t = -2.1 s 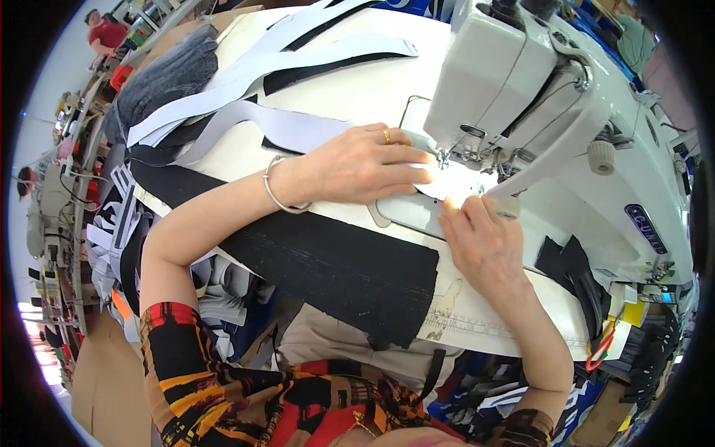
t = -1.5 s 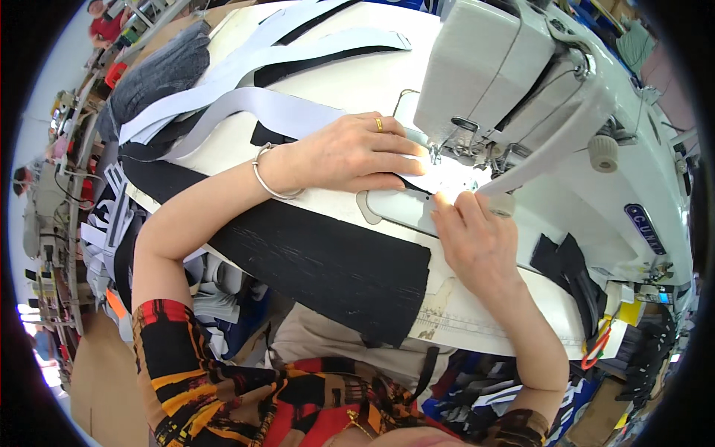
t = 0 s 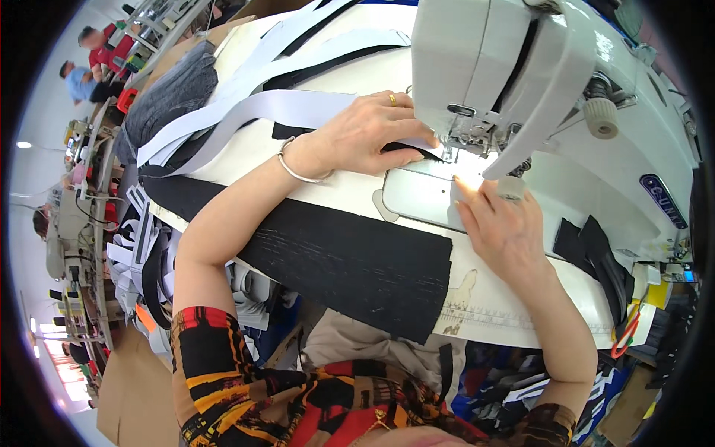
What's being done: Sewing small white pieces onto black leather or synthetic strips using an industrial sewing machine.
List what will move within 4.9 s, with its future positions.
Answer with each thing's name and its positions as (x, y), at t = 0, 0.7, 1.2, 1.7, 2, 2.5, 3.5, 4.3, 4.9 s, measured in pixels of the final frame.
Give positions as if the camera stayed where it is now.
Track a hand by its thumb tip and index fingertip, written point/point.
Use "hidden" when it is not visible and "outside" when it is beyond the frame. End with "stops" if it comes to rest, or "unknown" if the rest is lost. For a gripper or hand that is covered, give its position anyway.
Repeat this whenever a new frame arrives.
long white strip with black backing: (290, 107) (285, 117) (261, 104) (249, 100) (276, 83) stops
long white strip with black backing: hidden hidden hidden hidden hidden hidden (313, 230) (318, 140) (289, 163)
short black leather strip: (603, 259) (603, 259) (603, 259) (603, 259) (591, 247) (558, 247) (364, 167) (311, 169) (286, 145)
left hand: (414, 157)/(425, 143) (414, 169)/(427, 155) (391, 124)/(396, 112) (373, 104)/(378, 89) (373, 279)/(389, 245) (372, 263)/(385, 249) (366, 264)/(389, 246) (395, 209)/(421, 196) (391, 217)/(422, 180)
right hand: (463, 206)/(461, 187) (464, 209)/(462, 187) (472, 206)/(463, 183) (502, 224)/(500, 196) (594, 263)/(606, 238) (579, 261)/(578, 232) (451, 222)/(429, 205) (439, 237)/(444, 221) (440, 240)/(441, 224)

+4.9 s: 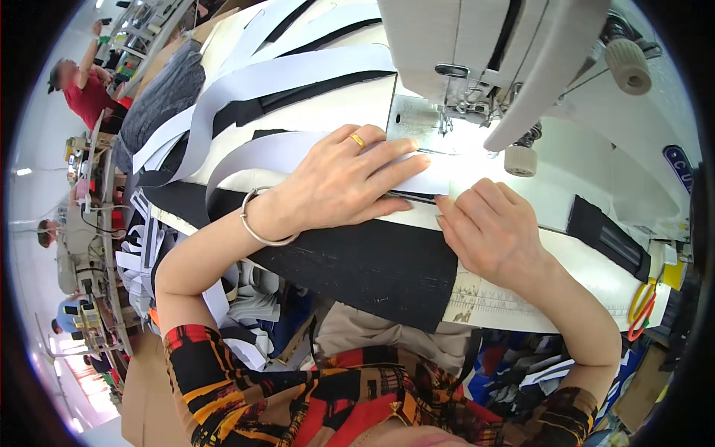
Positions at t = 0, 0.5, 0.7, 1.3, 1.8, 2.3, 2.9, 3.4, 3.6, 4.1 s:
long white strip with black backing: (279, 151) (285, 128) (284, 121) (282, 117) (282, 119) (285, 112) (285, 112) (284, 114) (282, 113) (238, 92)
short black leather strip: (274, 133) (422, 175) (423, 163) (427, 156) (276, 101) (286, 90) (285, 90) (286, 90) (286, 88) hidden
left hand: (392, 198)/(422, 156) (407, 177)/(424, 143) (409, 169)/(423, 133) (412, 156)/(427, 132) (410, 161)/(426, 152) (422, 135)/(430, 130) (417, 135)/(426, 131) (412, 142)/(432, 134) (410, 138)/(433, 128) (349, 44)/(358, 12)
right hand: (447, 220)/(446, 203) (457, 201)/(452, 179) (462, 193)/(453, 170) (465, 185)/(455, 165) (467, 184)/(455, 167) (470, 172)/(463, 150) (467, 176)/(462, 153) (475, 178)/(472, 159) (475, 181)/(472, 160) (504, 191)/(497, 168)

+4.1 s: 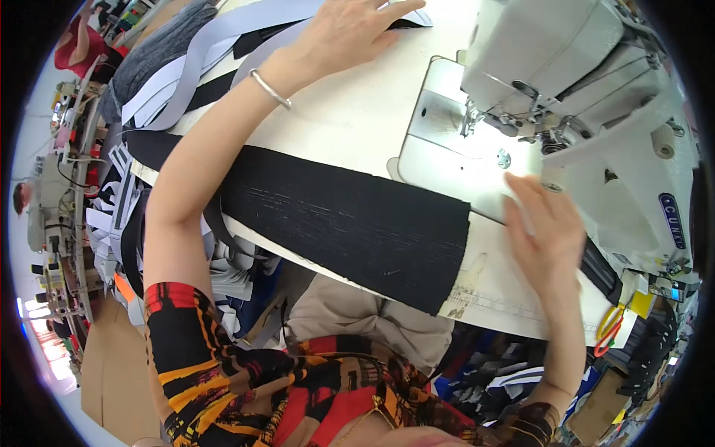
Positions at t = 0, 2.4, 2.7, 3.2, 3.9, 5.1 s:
long white strip with black backing: (274, 47) (307, 36) stops
long white strip with black backing: hidden (310, 121) (310, 107) (305, 105) (317, 91) (316, 79)
short black leather strip: (600, 269) (459, 195) (456, 181) (455, 170) (453, 155) (335, 57)
left hand: (396, 31)/(417, 4) (406, 182)/(448, 173) (407, 170)/(452, 161) (408, 168)/(454, 162) (422, 147)/(449, 143) (433, 122)/(459, 121)
right hand: (511, 203)/(511, 181) (468, 211)/(480, 195) (469, 205)/(472, 184) (470, 205)/(468, 182) (475, 187)/(471, 165) (496, 176)/(506, 173)

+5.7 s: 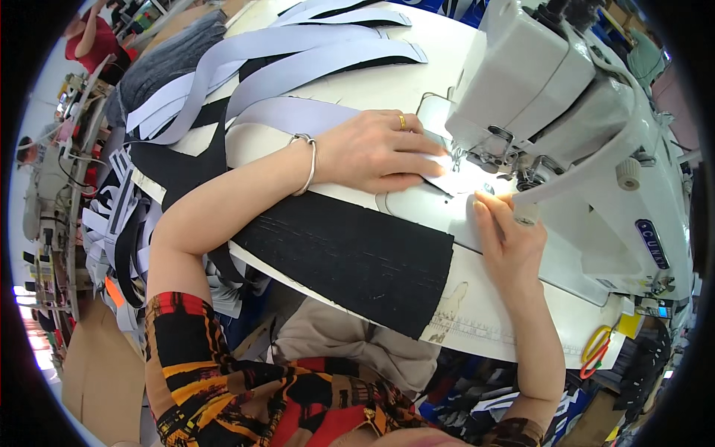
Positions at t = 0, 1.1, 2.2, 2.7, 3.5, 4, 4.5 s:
long white strip with black backing: (304, 115) (309, 112) (306, 109) (300, 113) (283, 93) stops
bunch of sewn white and black strips: (318, 15) (318, 15) (318, 15) (318, 15) (318, 15) (318, 15) (293, 17)
left hand: (413, 177)/(437, 170) (419, 159)/(438, 155) (423, 154)/(441, 144) (418, 172)/(440, 161) (418, 110)/(429, 96) (360, 105)/(411, 74) (274, 25)/(263, 2)
right hand: (475, 208)/(483, 207) (475, 211)/(487, 216) (475, 207)/(484, 214) (476, 208)/(478, 201) (486, 206)/(484, 200) (488, 203)/(485, 195) (457, 236)/(444, 226)

